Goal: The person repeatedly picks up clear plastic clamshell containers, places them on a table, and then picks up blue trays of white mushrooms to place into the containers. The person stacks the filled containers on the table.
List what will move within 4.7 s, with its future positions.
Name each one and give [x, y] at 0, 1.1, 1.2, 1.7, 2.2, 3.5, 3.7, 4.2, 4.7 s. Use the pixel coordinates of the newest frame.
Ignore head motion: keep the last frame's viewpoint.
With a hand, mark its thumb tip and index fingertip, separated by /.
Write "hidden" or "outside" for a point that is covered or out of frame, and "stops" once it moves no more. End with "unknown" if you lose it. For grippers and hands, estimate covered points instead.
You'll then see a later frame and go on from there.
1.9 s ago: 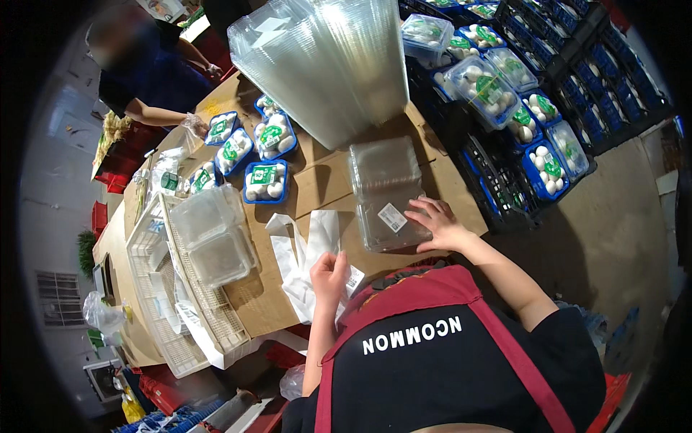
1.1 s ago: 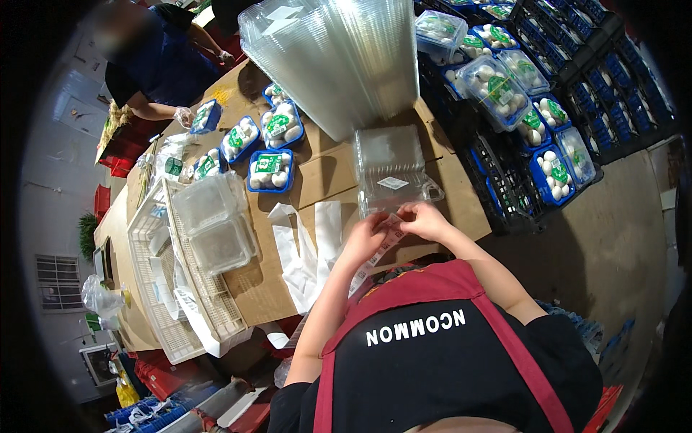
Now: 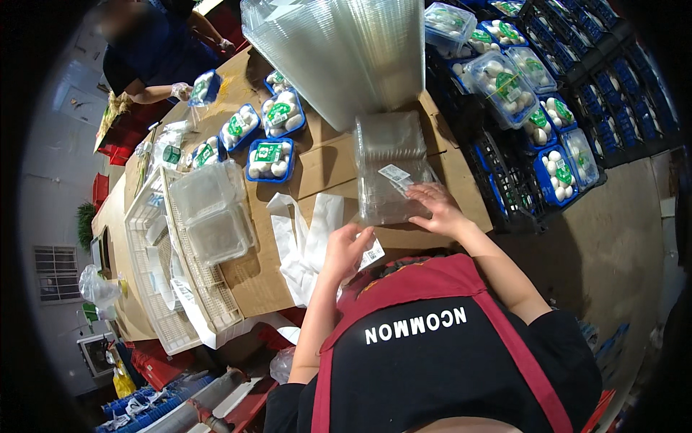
white strip of barcode labels: [344, 265] [334, 263] [334, 265] [342, 264] [348, 238] [350, 259] [349, 260] [349, 261] [360, 228]
clear plastic clamshell containers: [394, 168] [378, 174] [380, 174] [387, 173] [396, 159] [399, 161] [400, 160] [401, 160] [405, 150]
left hand: [371, 229]/[368, 241] [358, 233]/[353, 230] [358, 232]/[351, 236] [378, 238]/[370, 240] [388, 197]/[383, 195] [382, 243]/[377, 239] [385, 238]/[380, 244] [384, 237]/[378, 239] [405, 209]/[409, 199]
right hand: [413, 220]/[409, 194] [415, 222]/[409, 204] [414, 220]/[411, 200] [415, 207]/[427, 206] [412, 221]/[411, 215] [411, 223]/[410, 191] [412, 221]/[412, 191] [418, 217]/[414, 191] [428, 188]/[441, 192]

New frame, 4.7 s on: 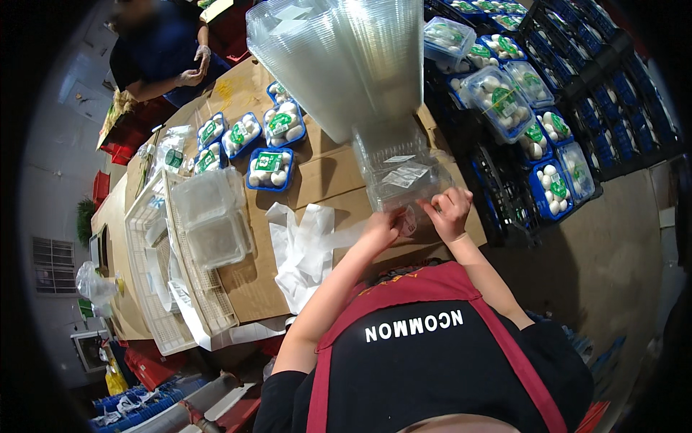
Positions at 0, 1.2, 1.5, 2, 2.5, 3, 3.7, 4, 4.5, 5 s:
white strip of barcode labels: [357, 238] [343, 258] [341, 259] [334, 271] [313, 272] [318, 278] [329, 261] [323, 275] [326, 272] [322, 259]
clear plastic clamshell containers: [400, 165] [390, 183] [368, 165] [390, 178] [415, 160] stops
clear plastic clamshell containers: hidden [357, 230] [367, 220] [363, 225] [361, 219] [374, 207] [389, 203] [384, 205] [383, 206] [391, 204]
left hand: [402, 221]/[405, 211] [357, 229]/[356, 227] [355, 232]/[356, 225] [349, 248]/[343, 252] [300, 247]/[301, 254] [336, 253]/[334, 262] [370, 215]/[360, 216] [339, 247]/[334, 252] [350, 240]/[346, 243] [374, 213]/[370, 211]
right hand: [424, 201]/[437, 205] [401, 208]/[399, 201] [394, 191]/[379, 182] [364, 232]/[366, 214] [367, 264]/[355, 230] [381, 245]/[372, 221] [390, 243]/[389, 214] [386, 251]/[376, 224] [391, 239]/[378, 227] [391, 260]/[385, 248]

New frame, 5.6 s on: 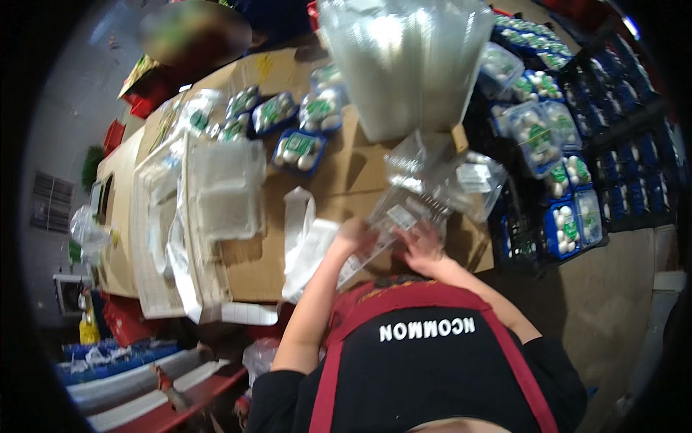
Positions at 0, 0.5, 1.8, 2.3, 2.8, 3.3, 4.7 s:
white strip of barcode labels: [335, 251] [345, 263] [362, 271] [364, 267] [349, 250] [331, 256] [309, 277]
clear plastic clamshell containers: [446, 173] [446, 173] [446, 173] [446, 173] [446, 173] [378, 165] [360, 144]
clear plastic clamshell containers: [411, 211] [405, 214] [428, 216] [427, 207] [435, 194] [406, 203] [308, 215]
clear plastic clamshell containers: hidden hidden hidden hidden [420, 241] [420, 241] [392, 217]
left hand: [376, 235]/[368, 244] [345, 249]/[335, 252] [379, 236]/[382, 234] [401, 235]/[388, 220] [409, 219]/[409, 206] [374, 236]/[376, 228] [279, 245]/[273, 250]
right hand: [403, 250]/[398, 232] [389, 258]/[384, 235] [437, 255]/[437, 224] [443, 238]/[444, 225] [451, 237]/[452, 222] [459, 207]/[470, 170] [419, 264]/[420, 234]

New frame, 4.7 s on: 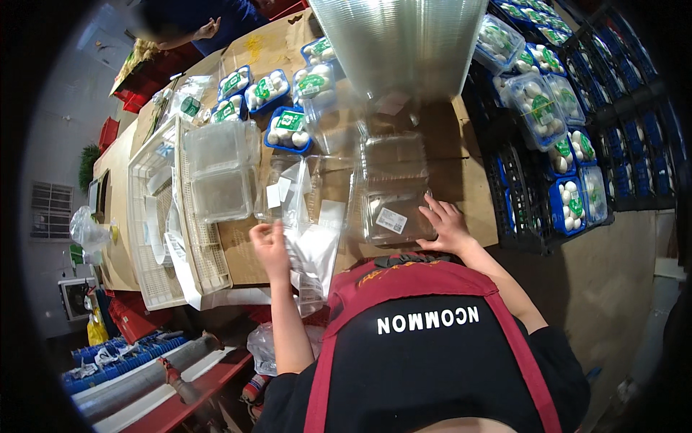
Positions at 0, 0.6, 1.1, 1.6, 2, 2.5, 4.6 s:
white strip of barcode labels: [308, 254] [339, 252] [339, 257] [365, 245] [378, 236] [374, 244] [399, 223]
clear plastic clamshell containers: [394, 189] [433, 175] [443, 159] [444, 160] [448, 159] [444, 166] [462, 151]
left hand: [277, 222]/[271, 227] [387, 215]/[369, 215] [370, 244]/[367, 241] [403, 207]/[393, 212] [416, 200]/[412, 195] [414, 205]/[411, 203] [434, 186]/[433, 180]
right hand: [423, 241]/[423, 209] [476, 176]/[491, 178] [452, 210]/[466, 182] [452, 205]/[470, 178] [452, 178]/[453, 173] [419, 209]/[419, 192] [478, 168]/[491, 176]

